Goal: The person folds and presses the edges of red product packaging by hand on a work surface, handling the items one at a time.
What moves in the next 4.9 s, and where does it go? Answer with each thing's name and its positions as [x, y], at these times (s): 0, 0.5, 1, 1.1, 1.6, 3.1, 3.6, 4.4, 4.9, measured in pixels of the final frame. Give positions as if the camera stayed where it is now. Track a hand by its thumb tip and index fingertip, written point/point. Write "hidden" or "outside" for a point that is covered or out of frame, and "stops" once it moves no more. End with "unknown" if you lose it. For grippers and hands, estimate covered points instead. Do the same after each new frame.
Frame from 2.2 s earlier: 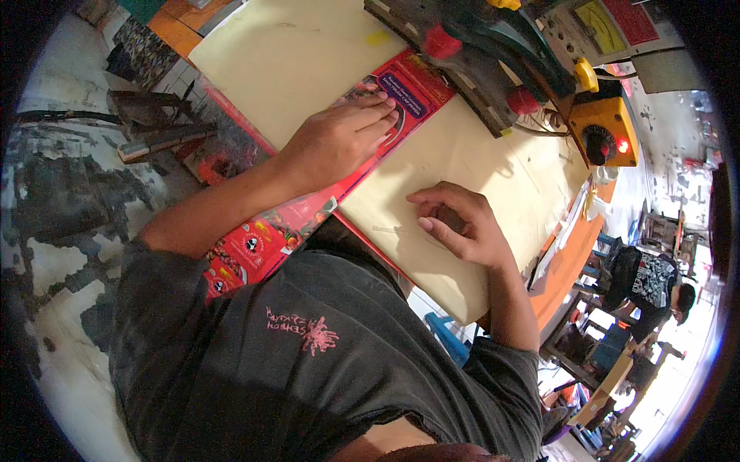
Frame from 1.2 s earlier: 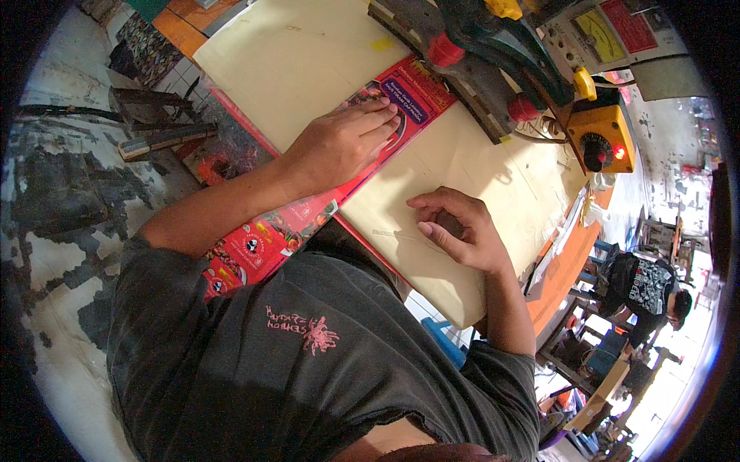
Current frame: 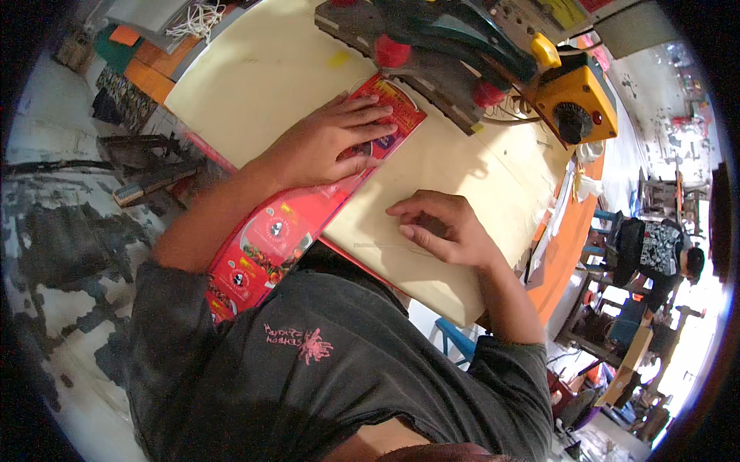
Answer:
long red printed package: [291, 210] [306, 216] [346, 215] [348, 215] [342, 219] [341, 223] [340, 222] stops
left hand: [371, 162]/[392, 125] [360, 211]/[398, 183] [413, 189]/[426, 138] [423, 182]/[427, 138] [425, 184]/[416, 155] [427, 188]/[417, 157] [427, 188]/[419, 157] [423, 169]/[413, 143] [421, 165]/[409, 139]
right hand: [408, 228]/[398, 213] [454, 173]/[458, 164] [453, 170]/[451, 165] [454, 170]/[450, 165] [452, 162]/[450, 161] [449, 170]/[454, 166] [450, 168]/[458, 164] [460, 198]/[456, 194] [465, 202]/[457, 194]

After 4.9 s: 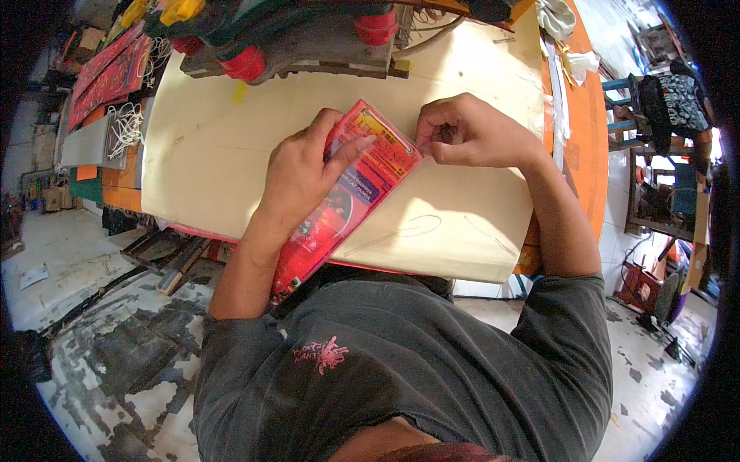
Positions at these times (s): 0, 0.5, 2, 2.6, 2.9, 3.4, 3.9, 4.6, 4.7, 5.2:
long red printed package: [318, 233] [315, 232] [316, 233] [313, 234] [315, 243] [316, 247] [315, 246] [309, 253] [306, 256] [244, 218]
left hand: [369, 142]/[346, 121] [362, 138]/[340, 121] [365, 139]/[342, 119] [356, 138]/[335, 118] [373, 155]/[350, 128] [389, 184]/[371, 147] [388, 183]/[371, 148] [387, 174]/[378, 154] [389, 178]/[380, 157] [421, 318]/[424, 290]
right hand: [440, 153]/[431, 147] [441, 155]/[433, 147] [444, 157]/[437, 147] [430, 150]/[428, 136] [441, 115]/[439, 102] [469, 68]/[472, 62] [442, 98]/[434, 100] [403, 175]/[400, 163] [402, 194]/[396, 180] [418, 155]/[402, 155]

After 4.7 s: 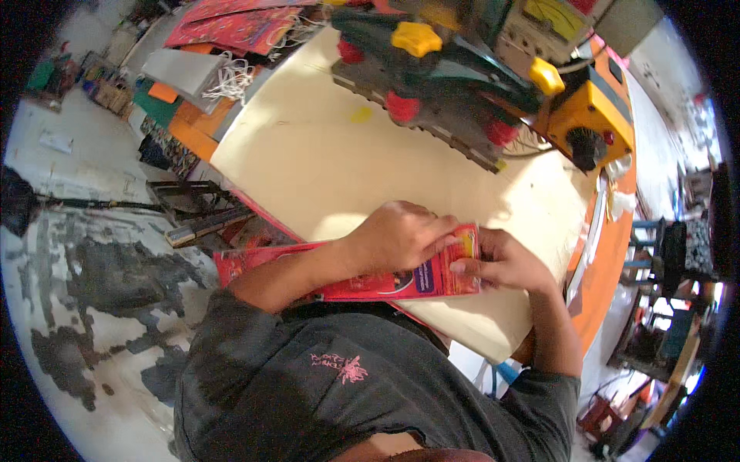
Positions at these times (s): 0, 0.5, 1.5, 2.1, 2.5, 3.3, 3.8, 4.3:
long red printed package: [356, 280] [315, 222] [158, 60] [225, 20] stops
left hand: [450, 245]/[449, 225] [437, 363]/[453, 339] [191, 72]/[194, 58] [217, 38]/[211, 39] [195, 80]/[189, 74] [196, 98]/[196, 83] stops
right hand: [457, 261]/[453, 249] [484, 237]/[467, 231] [445, 282]/[422, 255] stops

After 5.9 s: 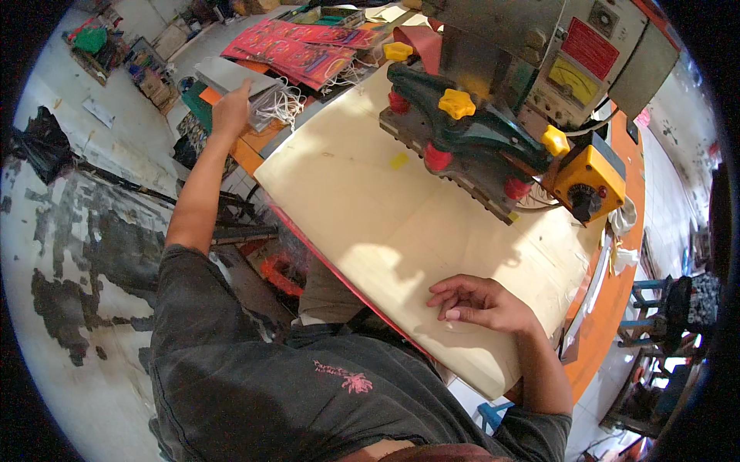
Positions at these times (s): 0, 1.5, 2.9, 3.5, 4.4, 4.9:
long red printed package with grey back: [237, 79] [250, 121] [354, 217] [353, 216] [362, 266] [349, 254]
left hand: [246, 100]/[251, 83] [376, 187]/[371, 145] [497, 279]/[501, 267] [505, 278]/[500, 264] [416, 318]/[461, 270] [417, 245]/[423, 200]
right hand: [450, 314]/[435, 290] [449, 315]/[434, 293] [462, 317]/[451, 315] [463, 316]/[454, 315] [461, 309]/[449, 309] [462, 280]/[464, 239]

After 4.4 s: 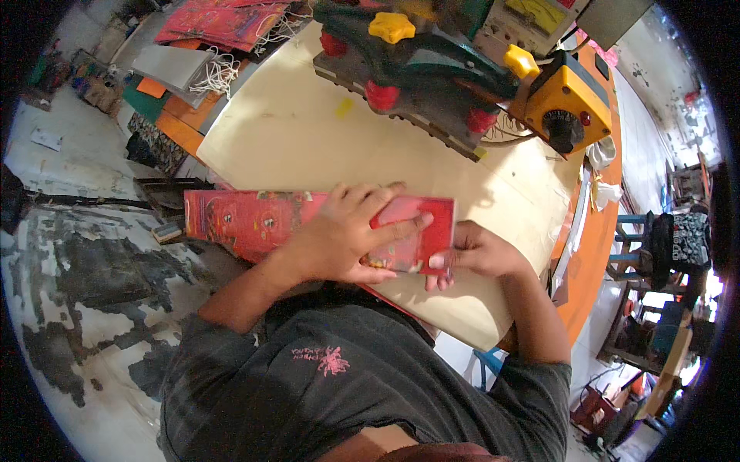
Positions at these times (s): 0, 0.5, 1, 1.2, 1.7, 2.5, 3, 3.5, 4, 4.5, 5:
long red printed package with grey back: [314, 229] [298, 217] [321, 237] [323, 240] [334, 241] [330, 236] [328, 241] stops
left hand: [387, 275]/[428, 218] [377, 195]/[376, 145] [400, 172]/[393, 129] [405, 164]/[392, 123] [418, 162]/[399, 132] [414, 165]/[394, 130] stops
right hand: [434, 261]/[422, 261] [430, 228]/[427, 182] [425, 242]/[409, 209] [424, 242]/[408, 213] [436, 241]/[422, 215] [436, 246]/[422, 224] stops

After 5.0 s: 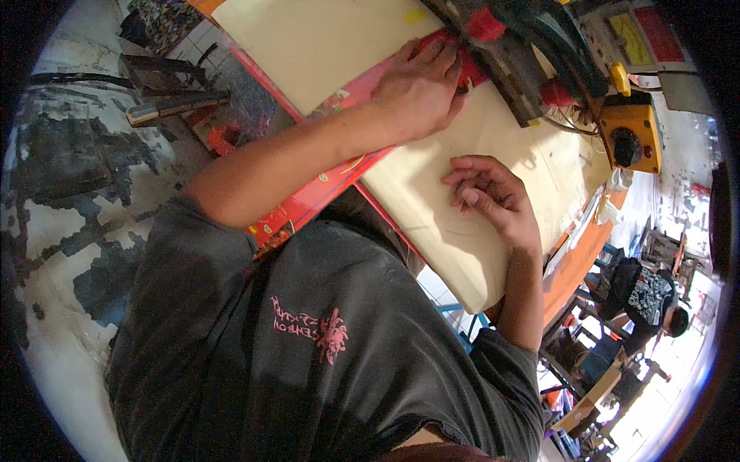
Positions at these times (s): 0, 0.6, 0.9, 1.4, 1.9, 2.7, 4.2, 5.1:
long red printed package with grey back: [341, 156] [329, 169] [324, 172] [324, 170] [325, 171] [325, 172] [329, 168] [370, 137]
left hand: [463, 97]/[459, 60] [426, 115]/[428, 80] [417, 119]/[423, 83] [418, 118]/[426, 83] [418, 118]/[424, 83] [413, 118]/[424, 83] [423, 110]/[420, 61] [412, 156]/[437, 120]
right hand: [468, 193]/[457, 161] [466, 196]/[455, 163] [464, 196]/[452, 165] [464, 195]/[452, 165] [464, 195]/[453, 165] [464, 195]/[454, 165] [465, 196]/[454, 164] [539, 162]/[529, 148]

